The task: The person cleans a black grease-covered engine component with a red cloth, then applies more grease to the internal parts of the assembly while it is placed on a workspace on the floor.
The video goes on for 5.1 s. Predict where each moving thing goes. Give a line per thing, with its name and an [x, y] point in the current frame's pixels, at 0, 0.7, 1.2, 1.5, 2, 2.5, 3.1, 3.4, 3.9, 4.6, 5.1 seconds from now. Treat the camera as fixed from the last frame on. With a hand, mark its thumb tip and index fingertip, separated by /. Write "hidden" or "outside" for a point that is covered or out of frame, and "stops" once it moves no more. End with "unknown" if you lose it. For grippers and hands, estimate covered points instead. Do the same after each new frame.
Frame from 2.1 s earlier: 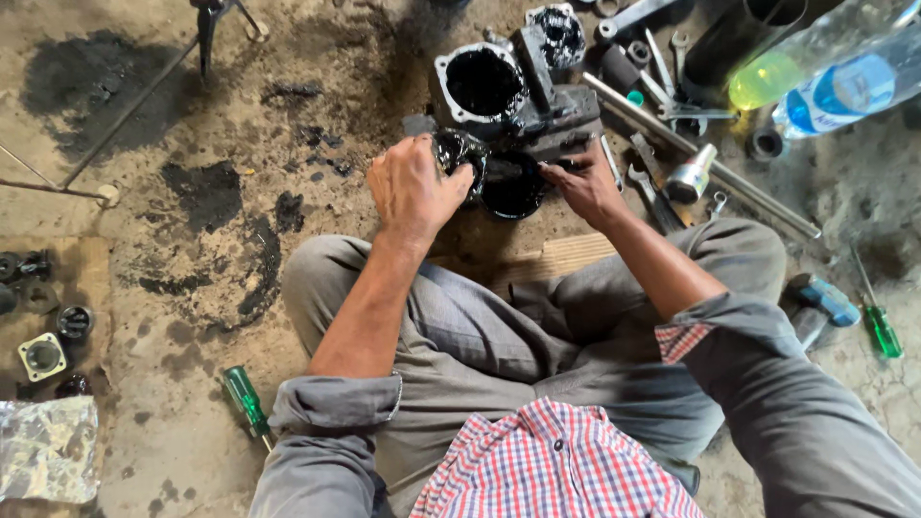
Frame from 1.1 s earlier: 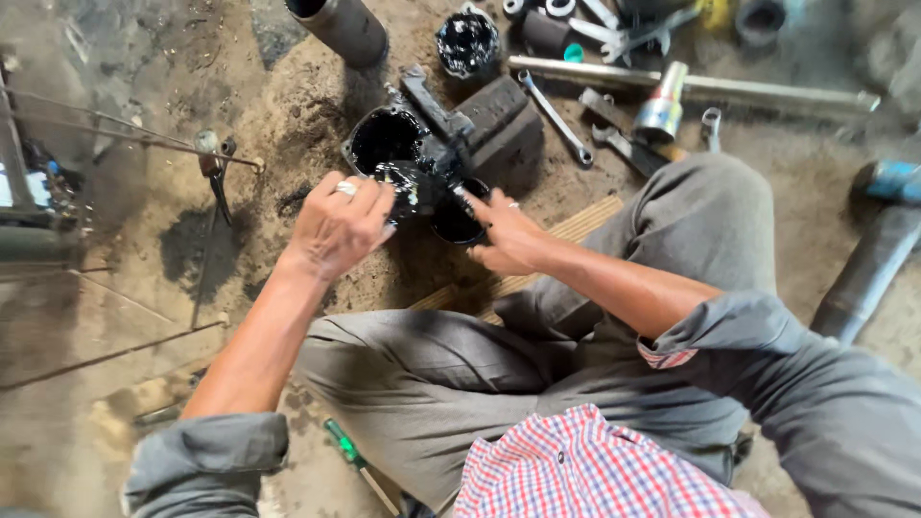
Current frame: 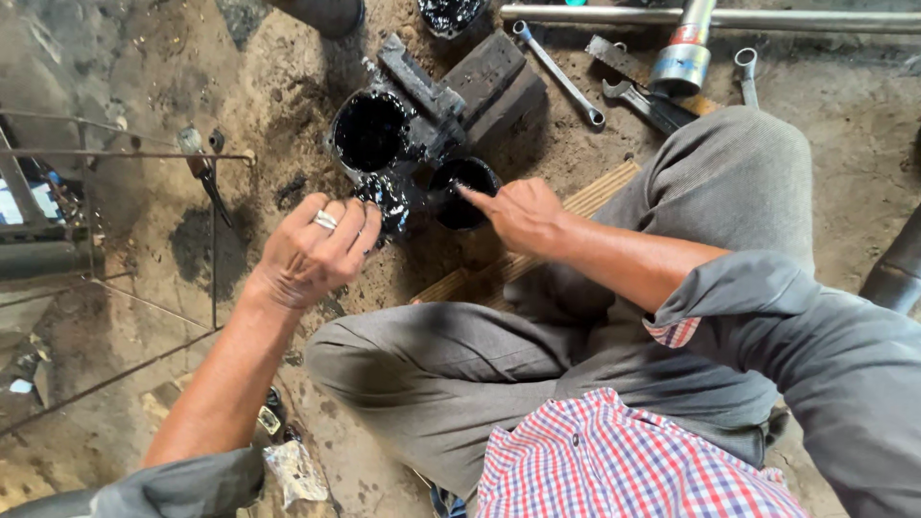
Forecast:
black grease-covered gear shaft assembly: [386, 204] [375, 198] [375, 194] [378, 201] [401, 198] [406, 206] [403, 208] [392, 209] [389, 205] [386, 207] [394, 209]
left hand: [354, 236]/[368, 205] [352, 233]/[351, 200] [353, 231]/[354, 204] [351, 230]/[360, 204] [377, 219]/[381, 196] [385, 229]/[391, 211] [376, 231]/[386, 206] [365, 228]/[372, 205] [365, 226]/[367, 207] [359, 221]/[365, 202] [367, 229]/[378, 208]
right hand: [502, 214]/[461, 183] [534, 215]/[500, 209] [482, 173]/[505, 147] [475, 200]/[505, 116] [461, 265]/[422, 215] [467, 241]/[417, 200] [467, 239]/[427, 184] [498, 221]/[448, 187] [522, 221]/[468, 196] [534, 225]/[490, 192] [483, 248]/[431, 207]

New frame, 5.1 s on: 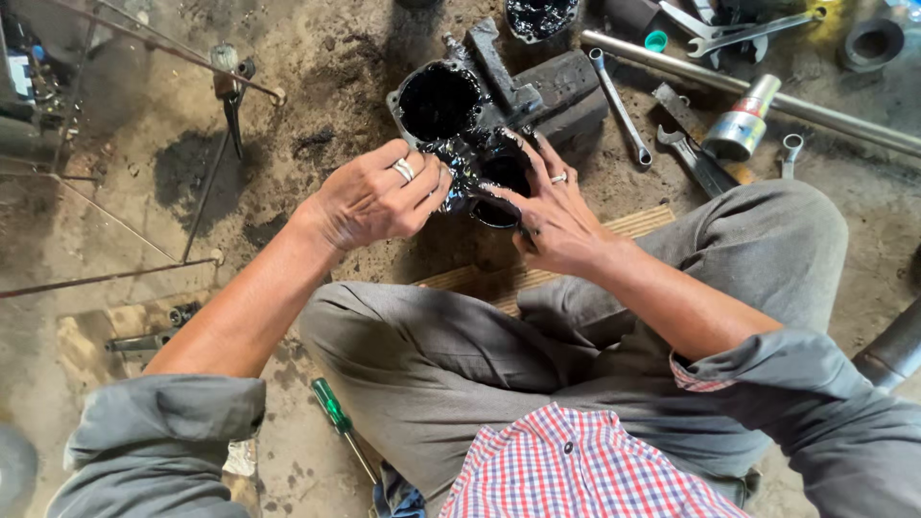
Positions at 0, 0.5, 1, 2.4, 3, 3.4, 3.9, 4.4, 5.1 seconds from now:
black grease-covered gear shaft assembly: [455, 173] [460, 172] [460, 177] [472, 171] [467, 171] [473, 162] [464, 176] [476, 185] [492, 178]
left hand: [422, 187]/[439, 168] [428, 197]/[447, 183] [430, 200]/[446, 188] [436, 189]/[448, 178] [434, 187]/[447, 175] [439, 181]/[448, 174] [432, 194]/[446, 182] [446, 208]/[460, 198] [452, 198]/[471, 190]
right hand: [520, 236]/[482, 182] [524, 214]/[464, 187] [507, 214]/[485, 153] [508, 211]/[483, 149] [515, 208]/[505, 146] [493, 224]/[500, 156] [515, 218]/[491, 147] [509, 213]/[462, 143] [517, 206]/[464, 141]

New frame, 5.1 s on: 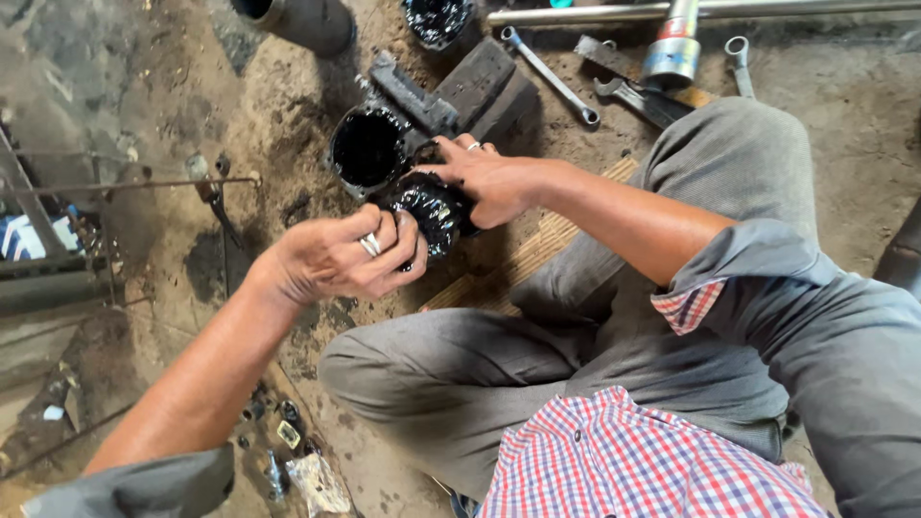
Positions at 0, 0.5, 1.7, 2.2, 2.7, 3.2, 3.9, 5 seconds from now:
black grease-covered gear shaft assembly: [426, 213] [417, 210] [372, 229] [376, 235] [380, 239] [390, 240] [389, 198] [373, 220]
left hand: [395, 244]/[409, 231] [379, 237]/[395, 218] [351, 239]/[355, 230] [363, 230]/[361, 236] [365, 231]/[361, 238] [363, 219]/[362, 227] [349, 188]/[317, 183] [358, 226]/[324, 189]
right hand: [478, 225]/[409, 181] [476, 226]/[418, 193] [517, 184]/[468, 180] [533, 161]/[506, 162] [481, 153]/[476, 86] [484, 185]/[496, 154] [439, 237]/[428, 165] [467, 228]/[451, 176]

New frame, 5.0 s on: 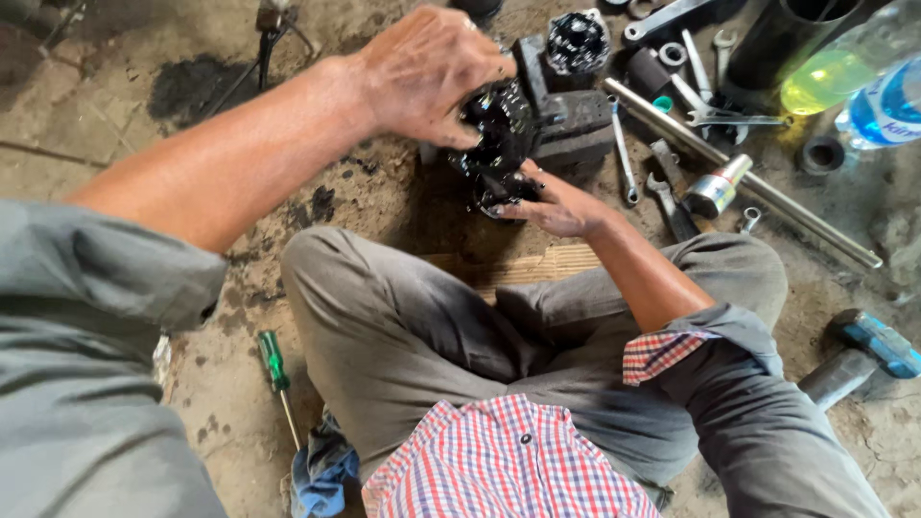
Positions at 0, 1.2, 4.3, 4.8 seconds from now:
black grease-covered gear shaft assembly: [495, 132] [476, 120] outside hidden
left hand: [477, 128]/[489, 79] [462, 104]/[436, 13] outside unknown
right hand: [510, 208]/[516, 166] [518, 209]/[519, 167] [531, 198]/[547, 183] [531, 210]/[554, 181]

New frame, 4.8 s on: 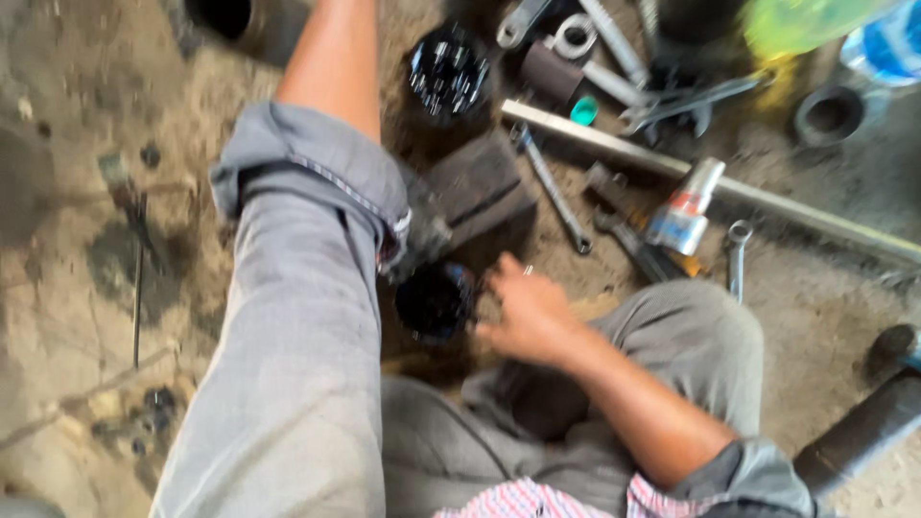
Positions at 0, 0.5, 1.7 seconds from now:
right hand: [477, 329]/[491, 274] [466, 292]/[447, 288] [488, 237]/[408, 161]

